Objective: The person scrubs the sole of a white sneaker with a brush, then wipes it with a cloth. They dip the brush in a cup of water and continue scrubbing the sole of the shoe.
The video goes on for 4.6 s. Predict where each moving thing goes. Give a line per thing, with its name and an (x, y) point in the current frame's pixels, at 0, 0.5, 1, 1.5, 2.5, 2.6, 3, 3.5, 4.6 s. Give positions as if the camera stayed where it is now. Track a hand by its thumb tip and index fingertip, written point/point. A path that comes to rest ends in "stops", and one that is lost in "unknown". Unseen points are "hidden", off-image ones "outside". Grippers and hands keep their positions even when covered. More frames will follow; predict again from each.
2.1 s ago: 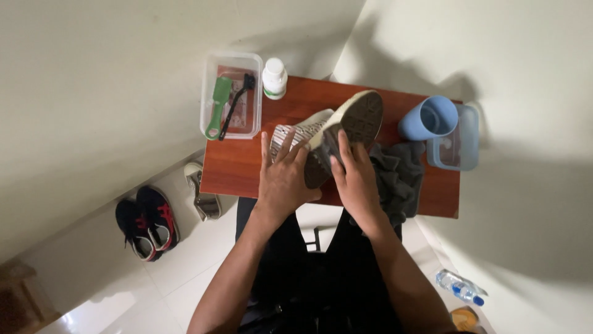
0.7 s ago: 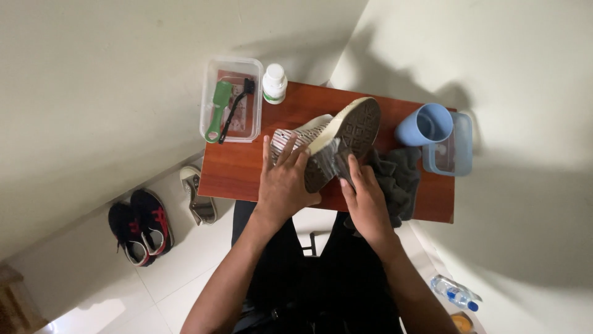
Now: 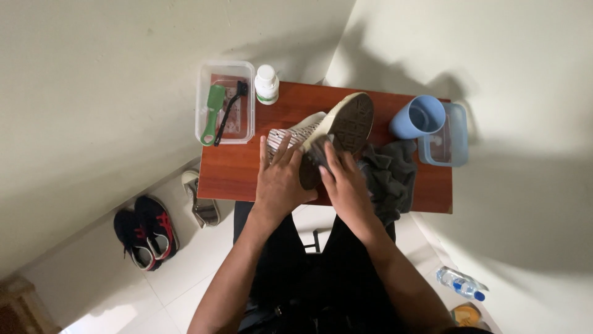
dark wooden scrub brush: (321, 154) (327, 161) (326, 154) (325, 153) (325, 164) (332, 157) (327, 151) (331, 154) (336, 168)
right hand: (321, 168)/(326, 141) (331, 183)/(335, 156) (331, 167)/(335, 139) (327, 168)/(334, 140) (327, 185)/(331, 158) (337, 172)/(345, 145) (330, 164)/(338, 135) (338, 161)/(346, 135) (340, 179)/(351, 153)

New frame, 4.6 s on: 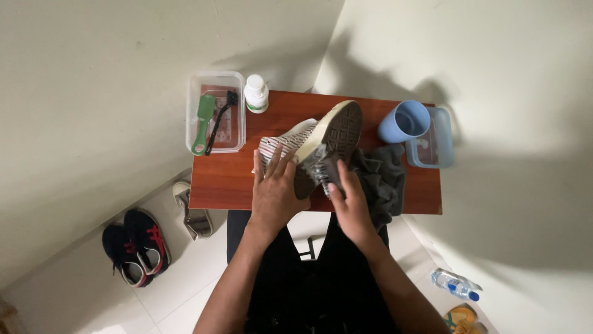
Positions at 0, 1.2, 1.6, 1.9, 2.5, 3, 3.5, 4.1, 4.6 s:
dark wooden scrub brush: (327, 173) (330, 170) (292, 159) (250, 165) (214, 187) (220, 184) stops
left hand: (306, 200)/(297, 161) (317, 203)/(302, 174) (279, 189)/(263, 169) (246, 191)/(231, 178) (209, 200)/(194, 189) (223, 200)/(200, 185) (359, 231)/(359, 220) (368, 240)/(368, 229) (376, 220)/(373, 207)
right hand: (331, 184)/(341, 159) (333, 178)/(333, 161) (293, 173)/(302, 140) (250, 184)/(268, 141) (234, 191)/(243, 181) (253, 198)/(255, 171) (386, 211)/(397, 193) (385, 224)/(402, 205) (414, 199)/(430, 196)

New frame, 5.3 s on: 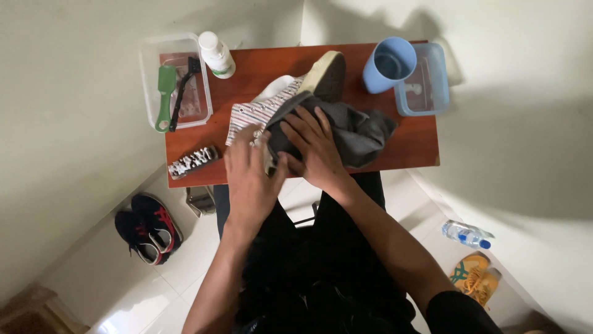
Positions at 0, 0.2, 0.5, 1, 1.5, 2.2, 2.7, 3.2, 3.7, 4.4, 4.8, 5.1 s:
dark gray cloth: (339, 133) (341, 134) (336, 140) (341, 141) (343, 142) (335, 141) (332, 140) (336, 140) (340, 145) (347, 142) (338, 137) (331, 142)
left hand: (281, 152)/(267, 133) (290, 190)/(280, 140) (286, 176)/(269, 143) (283, 176)/(280, 136) (274, 168)/(288, 133) (270, 168)/(286, 129) (274, 170)/(286, 128) (276, 164)/(279, 122) (295, 171)/(277, 124) (294, 169)/(274, 123) (289, 172)/(275, 125) (291, 173)/(279, 127)
right hand: (276, 151)/(281, 125) (277, 151)/(279, 131) (300, 157)/(298, 155) (281, 153)/(298, 119) (282, 168)/(303, 134) (289, 173)/(316, 140) (314, 146)/(315, 130) (279, 149)/(287, 115) (319, 150)/(313, 141) (328, 129)/(327, 113) (330, 128)/(346, 96) (307, 138)/(299, 123)

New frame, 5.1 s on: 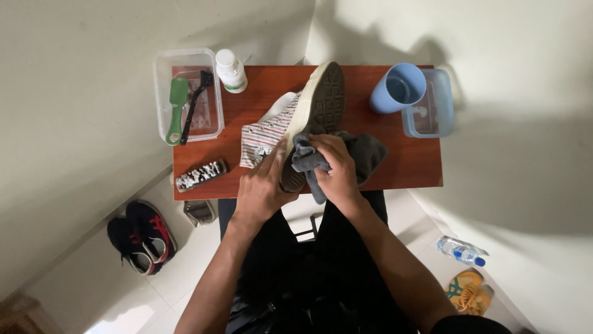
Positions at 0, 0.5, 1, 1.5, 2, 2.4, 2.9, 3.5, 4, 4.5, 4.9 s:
dark gray cloth: (337, 160) (346, 155) (343, 162) (348, 158) (348, 160) (340, 159) (347, 157) (345, 160) (350, 164) (367, 158) (392, 159)
left hand: (296, 189)/(287, 143) (293, 188)/(283, 144) (297, 188)/(285, 143) (297, 188)/(286, 145) (298, 190)/(286, 146) (295, 197)/(289, 151) (294, 193)/(289, 150) (296, 193)/(292, 151) (295, 190)/(293, 151) (314, 190)/(318, 155) (380, 194)/(394, 171)
right hand: (314, 155)/(307, 141) (350, 158)/(365, 138) (334, 168)/(341, 151) (330, 160)/(330, 141) (337, 160)/(340, 145) (313, 174)/(302, 162) (342, 161)/(355, 141) (320, 176)/(314, 155) (350, 173)/(353, 158) (351, 186)/(362, 156) (396, 183)/(390, 169)

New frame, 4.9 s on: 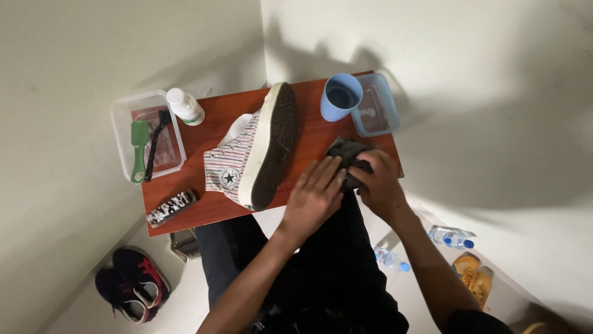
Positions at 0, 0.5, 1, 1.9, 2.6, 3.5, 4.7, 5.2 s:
dark wooden scrub brush: (171, 208) (171, 208) (171, 208) (177, 208) (250, 182) (265, 139) (251, 142) (282, 167)
dark gray cloth: (351, 160) (362, 158) (369, 159) (372, 167) stops
left hand: (341, 193)/(347, 170) (344, 197)/(349, 173) (319, 204)/(314, 179) (180, 223)/(157, 194) (255, 208)/(213, 171) (258, 202)/(241, 161) (259, 202)/(239, 158) (249, 195)/(233, 163)
right hand: (358, 181)/(349, 169) (349, 189)/(355, 156) (330, 186)/(330, 163) (200, 211)/(175, 190) (252, 197)/(251, 169) (267, 152)/(270, 124) (253, 154)/(251, 125) (286, 179)/(289, 152)

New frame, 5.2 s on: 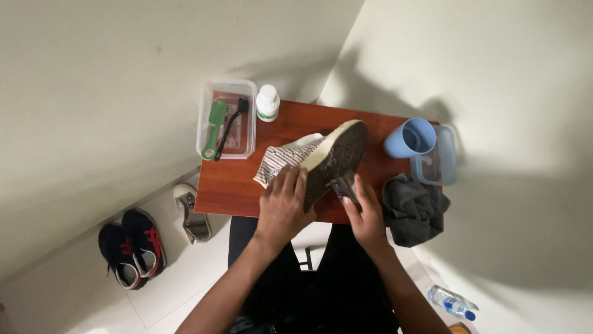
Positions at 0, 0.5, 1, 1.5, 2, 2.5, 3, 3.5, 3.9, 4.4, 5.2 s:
dark wooden scrub brush: (345, 186) (335, 188) (331, 169) (329, 160) (371, 185) (461, 158) (434, 151) (435, 150) (471, 151) (484, 174) (334, 173)
left hand: (307, 203)/(305, 169) (306, 210)/(305, 171) (308, 208)/(307, 171) (307, 208)/(308, 171) (335, 210)/(333, 176) (427, 207)/(434, 186) (429, 195)/(434, 177) (428, 196)/(432, 177) (432, 198)/(437, 179) (419, 203)/(420, 181) (313, 197)/(315, 166)
right hand: (345, 199)/(356, 174) (334, 201)/(346, 174) (328, 182)/(340, 155) (328, 172)/(340, 146) (376, 186)/(380, 168) (468, 160)/(489, 151) (424, 155)/(438, 142) (426, 155)/(437, 142) (467, 158)/(477, 142) (477, 183)/(493, 161) (333, 192)/(342, 166)

